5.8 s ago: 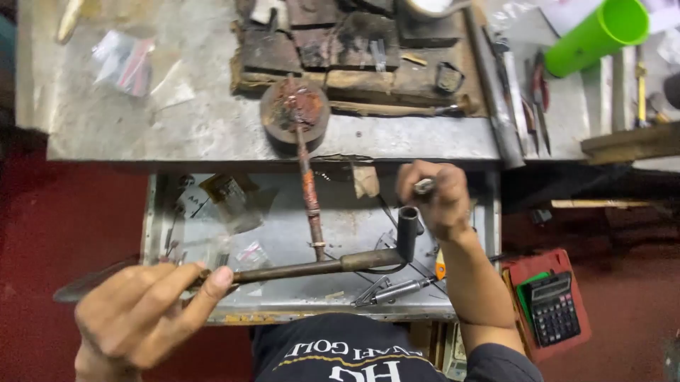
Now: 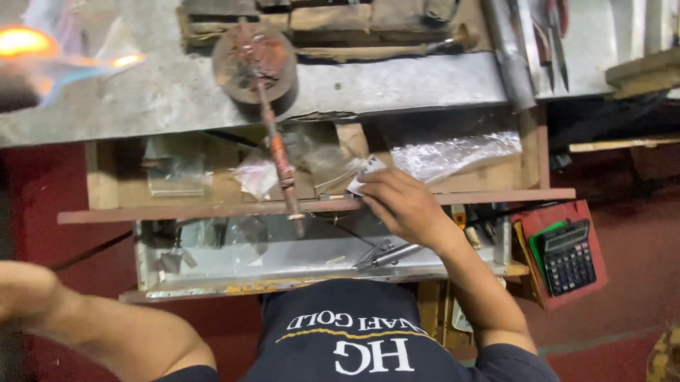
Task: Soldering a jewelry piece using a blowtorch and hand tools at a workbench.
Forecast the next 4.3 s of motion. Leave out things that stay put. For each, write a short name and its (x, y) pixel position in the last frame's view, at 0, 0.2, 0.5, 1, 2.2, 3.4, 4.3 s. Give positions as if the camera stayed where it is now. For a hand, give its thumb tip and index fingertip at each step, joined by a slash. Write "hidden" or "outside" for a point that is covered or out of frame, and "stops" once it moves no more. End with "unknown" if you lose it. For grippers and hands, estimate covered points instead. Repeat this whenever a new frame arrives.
metal blowtorch: hidden outside outside outside (121, 197) (142, 236) (167, 232)
small metal hammer: hidden hidden hidden hidden hidden (380, 176) (395, 186)
right hand: (362, 196)/(358, 191) (312, 196)/(305, 187) (247, 162)/(231, 137) (282, 172)/(269, 158) (357, 220)/(355, 213) (390, 188)/(379, 183) (403, 203)/(389, 194)

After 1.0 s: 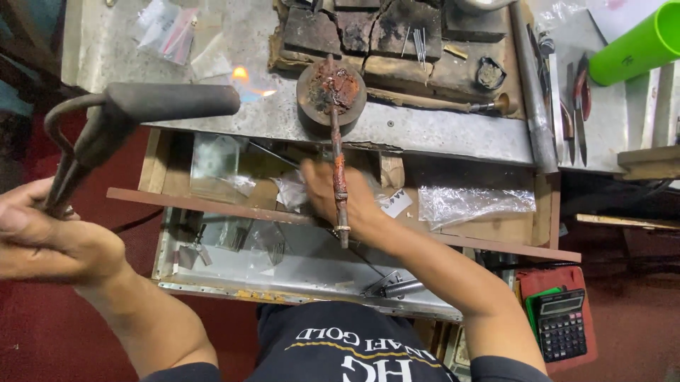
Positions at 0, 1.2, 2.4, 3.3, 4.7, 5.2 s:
metal blowtorch: (93, 143) (184, 175) (194, 214) (212, 217) (223, 212) (227, 216)
small metal hammer: hidden hidden (402, 206) (426, 214) (423, 185) (413, 176)
left hand: (0, 212)/(68, 192) (50, 199)/(87, 184) (60, 231)/(101, 203) (86, 228)/(118, 199) (102, 223)/(129, 200) (105, 227)/(133, 202)
right hand: (316, 184)/(308, 169) (375, 242)/(374, 235) (410, 219)/(400, 212) (431, 229)/(419, 220) (431, 193)/(432, 184) (421, 183)/(424, 173)

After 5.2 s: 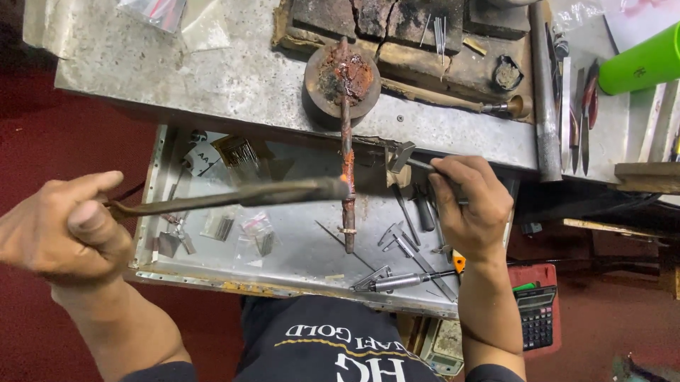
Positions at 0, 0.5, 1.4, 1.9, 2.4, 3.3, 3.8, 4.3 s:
metal blowtorch: (223, 198) (225, 196) (226, 186) (197, 171) (215, 166) (233, 172) (192, 163) (221, 194)
small metal hammer: (427, 167) (409, 156) (400, 144) (386, 164) (397, 149) (428, 152) (383, 157) (401, 171)
left hand: (82, 205)/(113, 176) (76, 203)/(109, 177) (84, 198)/(118, 172) (28, 203)/(72, 180) (69, 191)/(104, 162) (70, 194)/(99, 166) (12, 200)/(50, 167) (50, 214)/(76, 178)
right hand: (435, 175)/(439, 164) (420, 163)/(421, 155) (417, 141)/(411, 138) (409, 148)/(399, 158) (416, 142)/(410, 144) (440, 158)/(442, 151) (393, 166)/(392, 157) (405, 179)/(407, 170)

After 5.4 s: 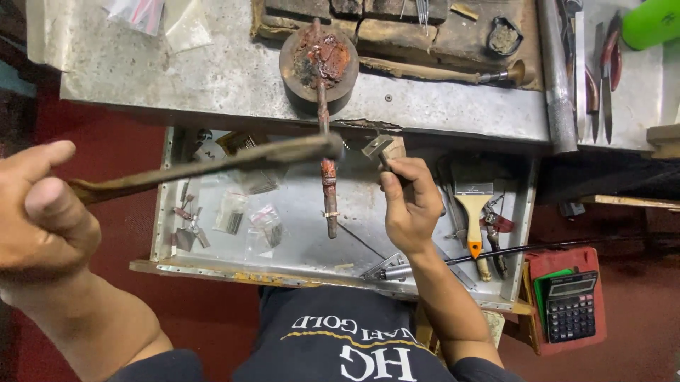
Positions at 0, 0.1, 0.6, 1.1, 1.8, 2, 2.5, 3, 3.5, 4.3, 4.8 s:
metal blowtorch: (207, 167) (203, 161) (202, 158) (204, 170) (183, 171) (185, 173) (194, 166) (204, 163) (193, 167) (174, 168) (205, 172)
small metal hammer: (387, 164) (385, 162) (382, 157) (374, 147) (371, 138) (367, 138) (390, 142) (380, 136) (369, 135) (361, 146) (377, 140)
left hand: (48, 189)/(66, 149) (33, 186)/(61, 149) (35, 186)/(63, 150) (34, 195)/(63, 157) (6, 210)/(47, 172) (12, 215)/(51, 182) (45, 194)/(73, 165) (46, 192)/(73, 159) (25, 207)/(57, 170) (7, 210)/(48, 178) (45, 202)/(71, 166)
right hand: (389, 174)/(389, 166) (387, 172)/(388, 164) (385, 168)/(385, 158) (378, 158)/(379, 149) (385, 147)/(381, 137) (383, 146)/(378, 138) (399, 151)/(401, 141) (390, 146)/(389, 136) (384, 144)/(377, 135) (381, 147)/(375, 145) (384, 152)/(384, 140)

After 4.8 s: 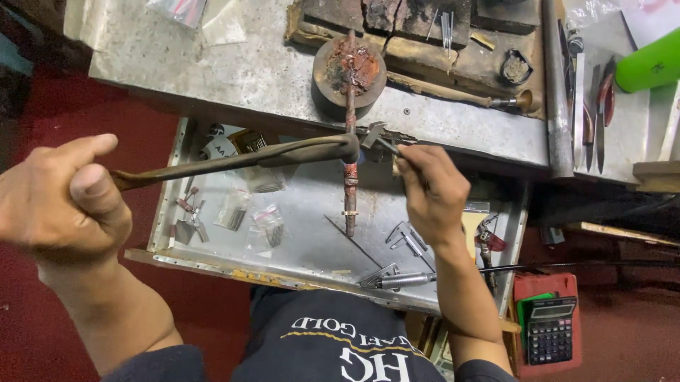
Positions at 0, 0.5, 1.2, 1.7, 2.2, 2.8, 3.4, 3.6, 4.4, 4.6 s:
metal blowtorch: (234, 162) (222, 159) (204, 132) (238, 150) (216, 143) (234, 153) (221, 139) (223, 142) (235, 155) (229, 153)
small metal hammer: (395, 150) (386, 169) (384, 141) (411, 137) (383, 143) (400, 139) (382, 157) (383, 160) (402, 157) (398, 155)
left hand: (86, 174)/(105, 143) (62, 175)/(87, 143) (37, 161)/(74, 142) (102, 156)/(120, 139) (69, 159)/(95, 134) (97, 158)/(115, 139) (66, 160)/(92, 137) (70, 160)/(97, 138) (84, 169)/(100, 137) (77, 171)/(93, 139)
right hand: (400, 161)/(402, 149) (394, 175)/(393, 166) (400, 144)/(396, 139) (423, 142)/(421, 132) (406, 144)/(392, 140) (410, 148)/(408, 136) (398, 158)/(388, 154) (397, 160)/(390, 157) (401, 165)/(403, 153) (401, 163)/(401, 150)

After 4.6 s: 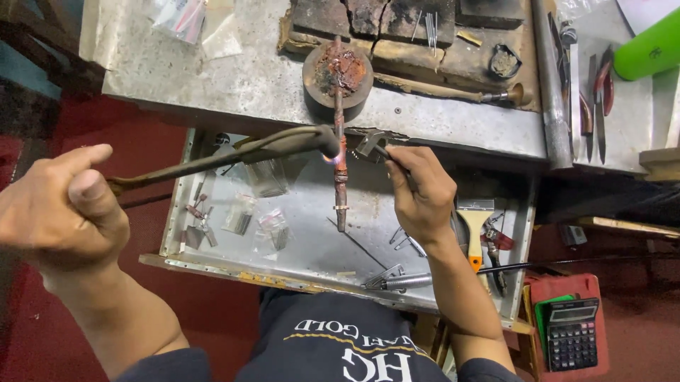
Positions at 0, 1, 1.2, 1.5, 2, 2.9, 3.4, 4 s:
metal blowtorch: (223, 159) (229, 140) (234, 137) (224, 137) (208, 137) (202, 139) (233, 151) (198, 133)
small metal hammer: (387, 155) (378, 142) (377, 138) (370, 141) (369, 131) (355, 145) (375, 131) (358, 132)
left hand: (82, 178)/(100, 151) (81, 163)/(105, 143) (89, 159)/(106, 138) (78, 164)/(99, 139) (61, 169)/(89, 148) (71, 169)/(94, 155) (99, 170)/(120, 154) (58, 173)/(88, 155)
right hand: (390, 163)/(389, 150) (383, 151)/(382, 138) (383, 150)/(380, 135) (380, 149)/(373, 136) (385, 131)/(373, 128) (381, 135)/(361, 141) (390, 126)/(377, 128) (378, 114)/(359, 129)

